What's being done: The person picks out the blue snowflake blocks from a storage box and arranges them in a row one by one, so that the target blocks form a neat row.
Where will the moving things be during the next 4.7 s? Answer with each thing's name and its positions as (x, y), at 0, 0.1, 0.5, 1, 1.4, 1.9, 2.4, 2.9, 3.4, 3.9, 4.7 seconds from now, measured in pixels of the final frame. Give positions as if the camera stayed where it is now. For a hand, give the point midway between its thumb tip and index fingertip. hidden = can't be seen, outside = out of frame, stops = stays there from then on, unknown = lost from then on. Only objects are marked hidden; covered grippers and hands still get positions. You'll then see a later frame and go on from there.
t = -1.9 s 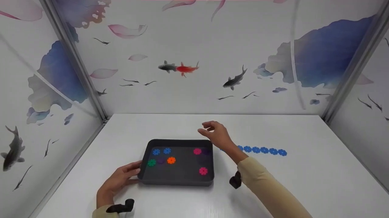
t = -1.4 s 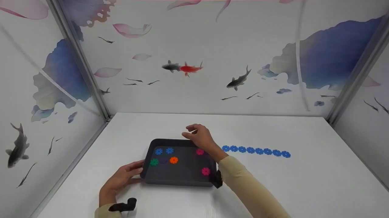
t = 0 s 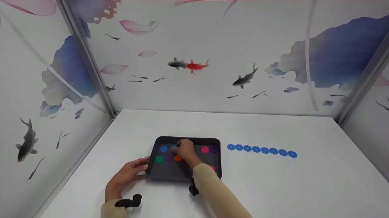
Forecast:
blue snowflake block: (174, 148) (174, 148) (174, 149) (174, 150) (174, 151) (174, 151) (176, 151) (180, 149) (193, 144) (211, 140) (252, 141)
right hand: (178, 147) (177, 147) (177, 149) (178, 151) (179, 152) (179, 152) (179, 154) (183, 151) (196, 145) (213, 142) (253, 142)

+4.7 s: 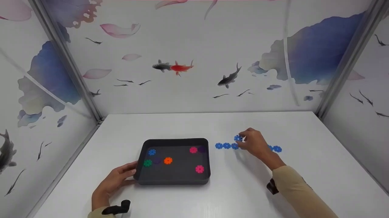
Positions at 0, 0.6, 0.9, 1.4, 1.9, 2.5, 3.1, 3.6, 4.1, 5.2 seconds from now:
blue snowflake block: (238, 138) (266, 138) (278, 141) (287, 148) stops
right hand: (240, 140) (267, 140) (279, 144) (289, 150) (288, 149) (262, 132) (221, 131) (191, 135) (167, 134) (157, 147)

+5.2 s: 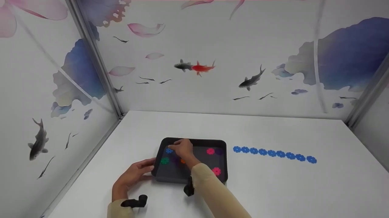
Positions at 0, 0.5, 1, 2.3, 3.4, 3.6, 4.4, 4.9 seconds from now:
blue snowflake block: (169, 151) (169, 150) (169, 150) (166, 153) (171, 147) (174, 148) (216, 139) (247, 136)
right hand: (174, 145) (174, 148) (171, 151) (173, 154) (178, 152) (182, 151) (222, 141) (253, 139)

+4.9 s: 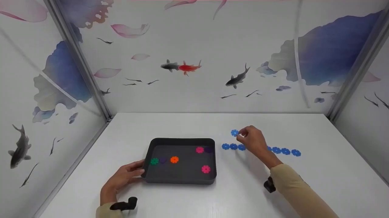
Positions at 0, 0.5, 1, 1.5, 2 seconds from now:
blue snowflake block: (235, 133) (268, 137) (294, 142) (304, 152) (306, 155)
right hand: (240, 136) (273, 140) (300, 147) (310, 155) (313, 158)

